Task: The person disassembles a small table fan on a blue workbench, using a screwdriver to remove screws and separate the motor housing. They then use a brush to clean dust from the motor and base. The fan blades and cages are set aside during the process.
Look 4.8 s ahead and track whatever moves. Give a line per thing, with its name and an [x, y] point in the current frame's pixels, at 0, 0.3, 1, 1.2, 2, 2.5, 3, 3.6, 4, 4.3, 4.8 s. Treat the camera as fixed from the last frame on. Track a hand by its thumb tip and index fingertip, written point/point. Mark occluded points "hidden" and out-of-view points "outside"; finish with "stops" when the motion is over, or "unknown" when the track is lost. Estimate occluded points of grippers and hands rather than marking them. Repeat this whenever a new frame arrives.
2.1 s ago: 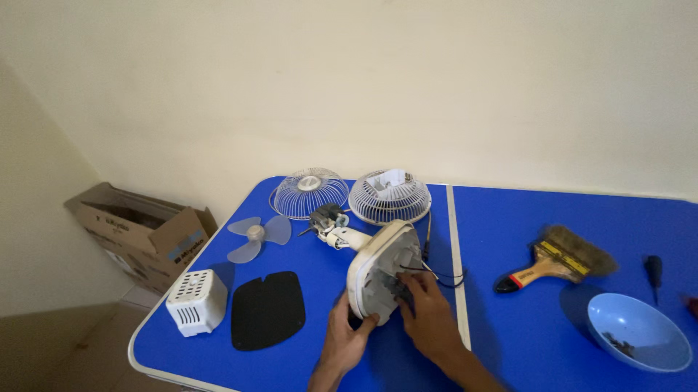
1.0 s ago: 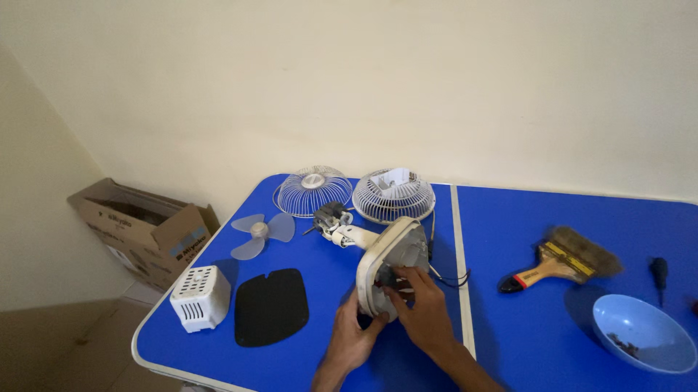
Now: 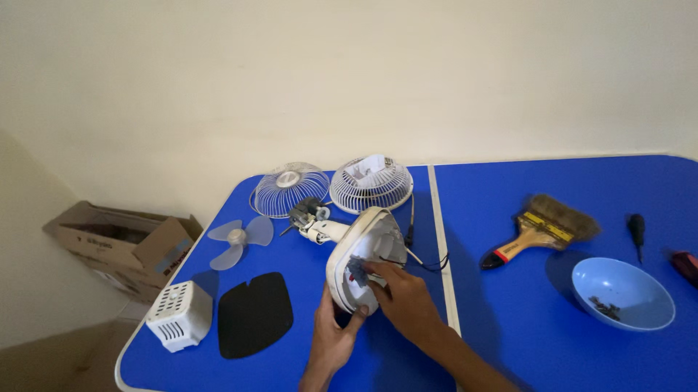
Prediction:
white fan base with motor: [360, 257] [361, 257] [360, 260] [357, 260] [350, 259] [352, 262] [349, 262] [355, 254] [416, 225] [451, 220] [459, 219]
small grey switch block: [358, 270] [359, 269] [355, 272] [351, 272] [343, 270] [346, 275] [336, 269] hidden hidden hidden [443, 219]
left hand: [367, 306]/[345, 270] [364, 307]/[330, 266] [346, 304]/[329, 267] [341, 301]/[326, 268] [330, 300]/[292, 271] [360, 293]/[311, 274] [340, 274]/[324, 261] [351, 275]/[329, 254] [404, 240]/[388, 212] [439, 232]/[424, 204] [447, 220]/[434, 201]
right hand: [370, 286]/[367, 264] [377, 284]/[367, 264] [366, 294]/[359, 270] [363, 295]/[355, 271] [367, 308]/[356, 284] [408, 300]/[406, 280] [378, 213]/[364, 218] [393, 211]/[382, 215] [474, 194]/[454, 194] [509, 201]/[493, 203] [507, 193]/[493, 198]

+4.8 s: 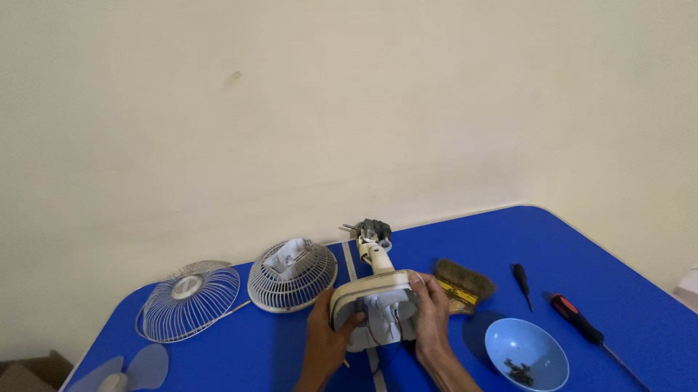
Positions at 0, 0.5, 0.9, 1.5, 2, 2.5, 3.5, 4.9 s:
small grey switch block: [360, 309] [360, 299] [359, 290] [365, 299] stops
left hand: [362, 314]/[347, 293] [363, 304]/[343, 281] [360, 298]/[333, 269] [359, 297]/[331, 274] [441, 345]/[435, 320] [515, 366]/[507, 341] [511, 375]/[505, 354] [492, 375]/[488, 365]
right hand: [413, 276]/[402, 280] [411, 272]/[401, 278] [411, 266]/[401, 268] [451, 291]/[450, 279] [544, 359]/[529, 346] [543, 373]/[541, 370] [551, 361]/[548, 362] [551, 368]/[545, 360]

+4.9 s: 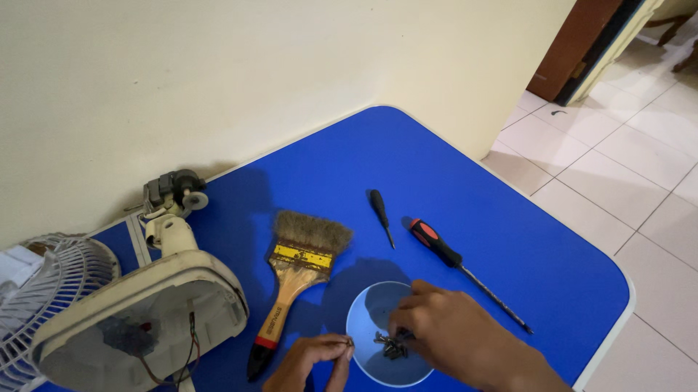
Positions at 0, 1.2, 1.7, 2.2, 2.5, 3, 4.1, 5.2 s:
red and black screwdriver: [447, 254] [447, 254] [447, 254] [440, 240] [448, 226] [399, 257] [321, 307] [316, 310]
small metal screw: [350, 342] [353, 340] [346, 339] hidden hidden hidden outside outside
small metal screw: hidden [374, 344] [353, 344] [326, 367] [309, 381] outside stops
left hand: [344, 354]/[337, 348] [348, 348]/[346, 339] [341, 344]/[340, 334] [306, 374]/[305, 363] [297, 389]/[295, 387] outside outside outside
right hand: [405, 348]/[398, 337] [376, 371]/[374, 350] [341, 375]/[349, 355] [427, 255]/[438, 222] [435, 244]/[441, 222] [397, 298]/[445, 220] [295, 363]/[343, 326] [296, 351]/[331, 314]

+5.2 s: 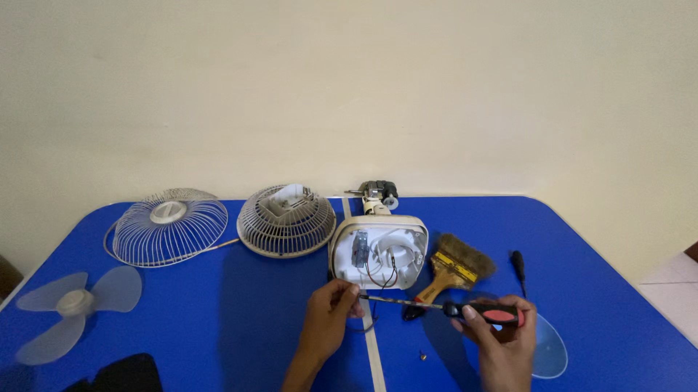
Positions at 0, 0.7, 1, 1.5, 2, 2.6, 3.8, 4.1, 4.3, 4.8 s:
red and black screwdriver: [460, 311] [418, 356] [416, 344] [412, 321] [414, 312] [415, 310] [409, 306] [410, 305] [411, 301] [417, 303]
small metal screw: [361, 295] [356, 283] [365, 259] [366, 244] [366, 241] hidden hidden hidden hidden hidden
left hand: [354, 286]/[360, 295] [352, 281]/[360, 286] [361, 261]/[366, 261] [365, 248]/[365, 246] [367, 257]/[362, 246] [368, 265]/[360, 245] [365, 265]/[360, 243] [367, 266]/[357, 243] [367, 265]/[357, 240] [365, 248]/[345, 202]
right hand: [472, 311]/[500, 300] [415, 367]/[432, 351] [412, 358]/[429, 339] [408, 335]/[423, 313] [407, 320]/[425, 308] [410, 319]/[425, 307] [406, 314]/[416, 314] [422, 304]/[411, 318] [414, 306]/[416, 303] [416, 306]/[421, 309]

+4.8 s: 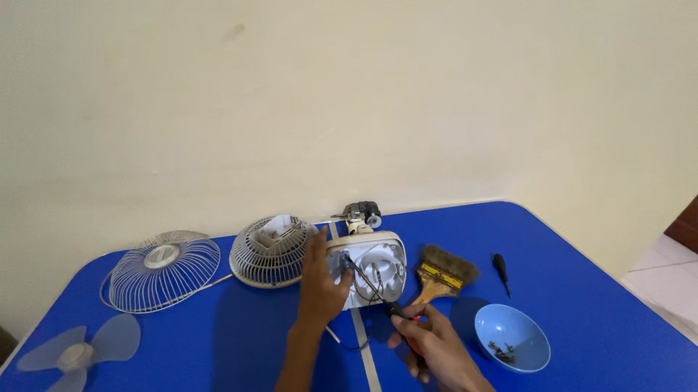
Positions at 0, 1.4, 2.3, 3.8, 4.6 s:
white fan base with motor: [364, 264] [386, 266] stops
red and black screwdriver: [397, 313] [417, 316] [428, 310] [418, 308] [416, 308]
left hand: [346, 267]/[323, 226] [367, 268]/[356, 237] [377, 272]/[364, 239] [378, 272]/[363, 241] [370, 279]/[360, 241]
right hand: [397, 316]/[404, 318] [418, 314]/[416, 329] [420, 311]/[443, 304] [416, 319]/[442, 308] [410, 321]/[432, 296]

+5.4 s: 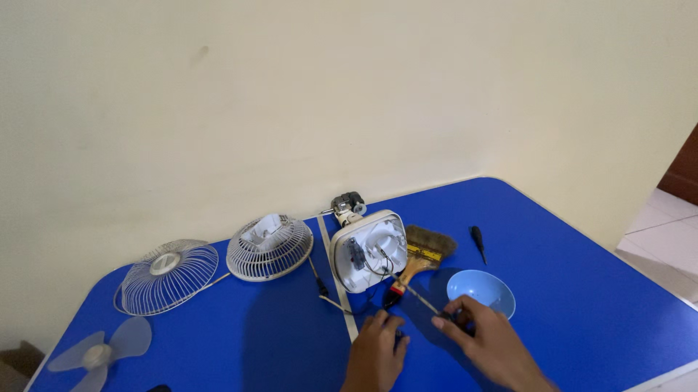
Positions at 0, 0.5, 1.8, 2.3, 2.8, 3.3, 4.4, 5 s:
red and black screwdriver: [448, 317] [446, 359] [424, 350] [424, 351] [429, 355] [432, 352] [435, 348] [411, 328]
small metal screw: hidden hidden [343, 310] [344, 313] [347, 316] [351, 317] [378, 289] [365, 276]
left hand: [403, 339]/[400, 326] [355, 310]/[358, 310] [336, 302]/[345, 306] [339, 304]/[347, 310] [342, 306]/[349, 312] [346, 308]/[354, 320] [374, 285]/[371, 283] [373, 292]/[365, 273]
right hand: [434, 320]/[449, 316] [436, 368]/[442, 353] [418, 364]/[417, 340] [416, 366]/[417, 339] [419, 367]/[420, 342] [424, 360]/[436, 346] [430, 357]/[443, 345] [406, 336]/[420, 326]

